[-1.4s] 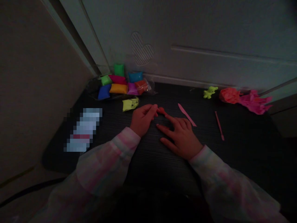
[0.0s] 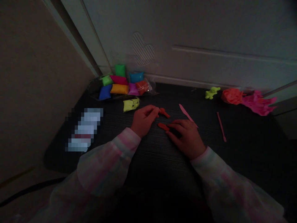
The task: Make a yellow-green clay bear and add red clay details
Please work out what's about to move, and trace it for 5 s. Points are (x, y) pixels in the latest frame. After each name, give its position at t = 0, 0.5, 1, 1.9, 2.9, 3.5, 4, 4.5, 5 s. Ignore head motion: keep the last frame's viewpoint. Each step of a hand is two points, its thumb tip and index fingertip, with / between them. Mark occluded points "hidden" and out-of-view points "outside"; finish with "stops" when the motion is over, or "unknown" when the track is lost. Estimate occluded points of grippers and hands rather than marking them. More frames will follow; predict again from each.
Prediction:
small red clay strip: (163, 126) (167, 123) (164, 115) (168, 109) (166, 110) (197, 101) (168, 111) (171, 110) (173, 110)
red clay lump: (163, 112) (163, 112) (165, 113) (166, 111) (163, 112) (158, 110) (163, 118) stops
left hand: (158, 109)/(161, 114) (162, 116)/(166, 105) (166, 118)/(166, 113) (169, 112)/(167, 102) (168, 111)/(165, 108) (160, 105)/(157, 100) (168, 109)/(169, 107) (168, 115)/(167, 112) (169, 107)/(169, 107)
right hand: (168, 133)/(167, 127) (172, 126)/(169, 122) (170, 118)/(166, 114) (174, 105)/(179, 100) (166, 113)/(164, 107) (201, 100)/(201, 95) (165, 113)/(165, 110) (174, 109)/(173, 108) (175, 108)/(178, 106)

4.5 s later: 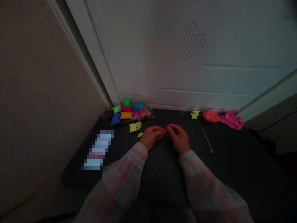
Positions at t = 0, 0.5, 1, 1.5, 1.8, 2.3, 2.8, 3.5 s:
red clay lump: (160, 136) (159, 136) (157, 134) (154, 132) hidden hidden hidden hidden
left hand: (164, 133)/(163, 131) (164, 127)/(164, 127) (158, 124)/(154, 131) (155, 127)/(155, 127) (149, 121)/(148, 132) (156, 129)/(158, 117) (160, 126)/(161, 124) (161, 125)/(161, 121)
right hand: (168, 129)/(168, 128) (168, 128)/(170, 126) (171, 127)/(171, 127) (169, 127)/(169, 127) (169, 127)/(167, 127) (171, 128)/(171, 126) (170, 127)/(171, 124) (170, 127)/(172, 122)

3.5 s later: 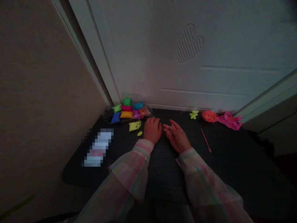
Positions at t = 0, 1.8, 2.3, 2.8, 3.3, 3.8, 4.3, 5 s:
right hand: (169, 126)/(171, 121) (151, 137)/(153, 119) (150, 137)/(150, 119) (150, 143)/(149, 127) (164, 140)/(159, 129) (154, 151)/(155, 136) (152, 162)/(150, 145) (175, 132)/(176, 132)

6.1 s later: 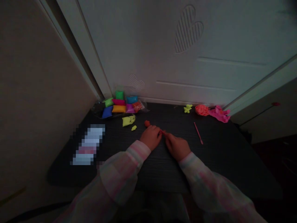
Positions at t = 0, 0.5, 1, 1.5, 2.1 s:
pink plastic clay knife: (166, 134) (166, 134) (166, 136) (167, 134) (175, 128)
right hand: (167, 139)/(164, 133) (167, 139)/(165, 134) (168, 139)/(166, 135) (166, 137)/(164, 133) (175, 129)/(174, 125)

